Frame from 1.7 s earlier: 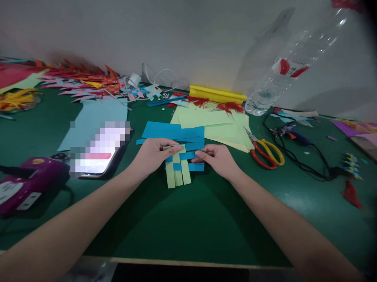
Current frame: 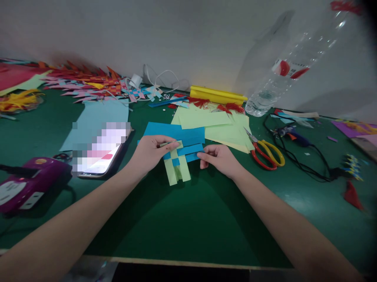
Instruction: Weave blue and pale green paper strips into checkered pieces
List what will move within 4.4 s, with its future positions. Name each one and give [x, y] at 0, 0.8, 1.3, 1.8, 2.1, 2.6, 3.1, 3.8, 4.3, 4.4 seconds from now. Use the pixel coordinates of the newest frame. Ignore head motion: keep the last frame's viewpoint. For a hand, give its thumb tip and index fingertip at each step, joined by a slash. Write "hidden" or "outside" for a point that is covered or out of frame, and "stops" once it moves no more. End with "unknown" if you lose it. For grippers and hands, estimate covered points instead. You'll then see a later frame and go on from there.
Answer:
woven blue and pale green paper strips: [180, 160] [180, 161] [182, 164] [182, 168] [182, 167] [182, 169] [182, 170] [183, 174] stops
left hand: [178, 143]/[175, 144] [181, 145]/[179, 147] [183, 150]/[181, 150] [184, 155]/[182, 147] [189, 172]/[184, 150] [189, 176]/[186, 154] [190, 173]/[187, 153] [185, 163]/[184, 156] [186, 182]/[191, 161] [185, 187]/[188, 161]
right hand: [198, 156]/[201, 161] [194, 165]/[191, 156] [195, 159]/[194, 153] [197, 156]/[199, 144] [193, 176]/[190, 166] [193, 173]/[191, 170] [193, 171]/[192, 171] [193, 178]/[189, 162] [193, 178]/[190, 168] [193, 177]/[190, 168]

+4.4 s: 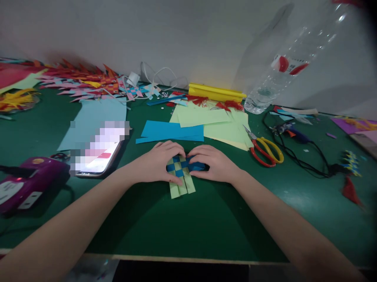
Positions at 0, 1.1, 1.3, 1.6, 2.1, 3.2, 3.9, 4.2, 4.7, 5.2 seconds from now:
woven blue and pale green paper strips: [181, 172] [186, 166] stops
left hand: [184, 185]/[186, 159] [189, 178]/[188, 154] [188, 177]/[188, 151] [187, 176]/[187, 151] [188, 178]/[187, 150] [190, 179]/[187, 150] [188, 168]/[188, 151] [186, 168]/[186, 149] [187, 168]/[187, 150] [184, 161]/[185, 148]
right hand: [192, 175]/[189, 166] [188, 169]/[188, 166] [187, 170]/[187, 167] [185, 169]/[187, 169] [187, 168]/[188, 168] [190, 165]/[188, 163] [195, 163]/[193, 155] [194, 168]/[193, 154] [193, 169]/[191, 154] [191, 168]/[189, 158]

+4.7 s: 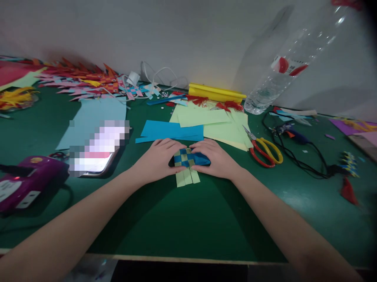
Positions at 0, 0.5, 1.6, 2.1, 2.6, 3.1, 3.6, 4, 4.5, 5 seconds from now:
left hand: [186, 168]/[187, 150] [184, 161]/[185, 148] [187, 162]/[187, 148] [187, 160]/[188, 148] [183, 158]/[188, 149] [181, 154]/[181, 149] [181, 156]/[180, 153] [184, 166]/[180, 154] [184, 173]/[181, 155] [183, 171]/[183, 152]
right hand: [193, 169]/[191, 154] [191, 167]/[189, 158] [194, 161]/[189, 161] [193, 161]/[189, 161] [193, 161]/[189, 161] [193, 162]/[189, 160] [192, 163]/[189, 160] [192, 163]/[189, 160] [192, 164]/[189, 160] [185, 172]/[184, 166]

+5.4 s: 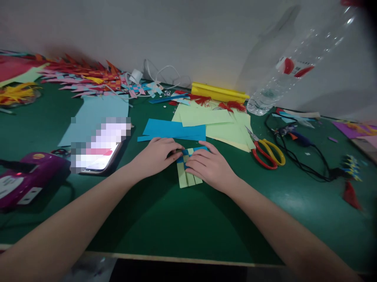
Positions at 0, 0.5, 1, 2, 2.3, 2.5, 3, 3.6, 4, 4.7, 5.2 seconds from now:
woven blue and pale green paper strips: [186, 166] [185, 166] [185, 167] [189, 166] [189, 166] [189, 166] [189, 166] [188, 166] [191, 172] stops
left hand: [181, 153]/[183, 151] [181, 153]/[183, 151] [182, 154]/[184, 151] [182, 175]/[172, 169] [182, 175]/[178, 167] [183, 176]/[181, 170] [183, 168]/[175, 170] [181, 153]/[182, 148] [182, 156]/[186, 155] [179, 156]/[186, 155] [186, 158]/[187, 155]
right hand: [188, 169]/[187, 167] [191, 168]/[186, 170] [189, 167]/[187, 168] [193, 164]/[188, 155] [193, 164]/[188, 155] [193, 163]/[188, 155] [193, 163]/[188, 155] [193, 162]/[192, 162] [192, 158]/[189, 154] [194, 157]/[190, 159] [196, 155]/[193, 155]

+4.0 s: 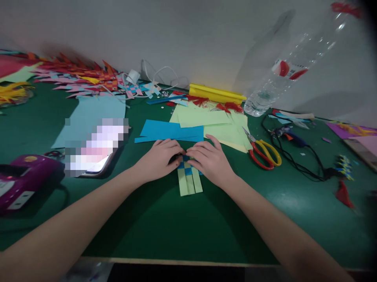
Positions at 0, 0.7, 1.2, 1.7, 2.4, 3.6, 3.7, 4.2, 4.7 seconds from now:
left hand: [180, 158]/[184, 157] [177, 158]/[184, 156] [183, 160]/[185, 156] [186, 165]/[182, 167] [187, 167]/[181, 170] [186, 179]/[186, 162] [184, 183]/[186, 164] [182, 195]/[187, 171] [183, 192]/[188, 171]
right hand: [190, 159]/[187, 156] [192, 159]/[187, 161] [193, 156]/[190, 156] [198, 155]/[190, 153] stops

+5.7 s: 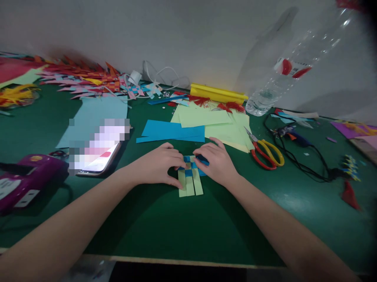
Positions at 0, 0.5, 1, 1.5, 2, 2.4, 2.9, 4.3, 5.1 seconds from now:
left hand: [184, 189]/[189, 172] [185, 189]/[189, 172] [184, 189]/[189, 171] [185, 188]/[188, 172] [185, 180]/[186, 173] [183, 180]/[181, 175] [186, 177]/[188, 172] [187, 177]/[188, 160] [187, 178]/[188, 160]
right hand: [196, 158]/[194, 157] [194, 158]/[193, 157] [199, 161]/[194, 155] [198, 168]/[191, 166] [194, 168]/[195, 171] [192, 175]/[197, 184] [206, 151]/[201, 160] [200, 154]/[202, 163] [201, 156]/[204, 166]

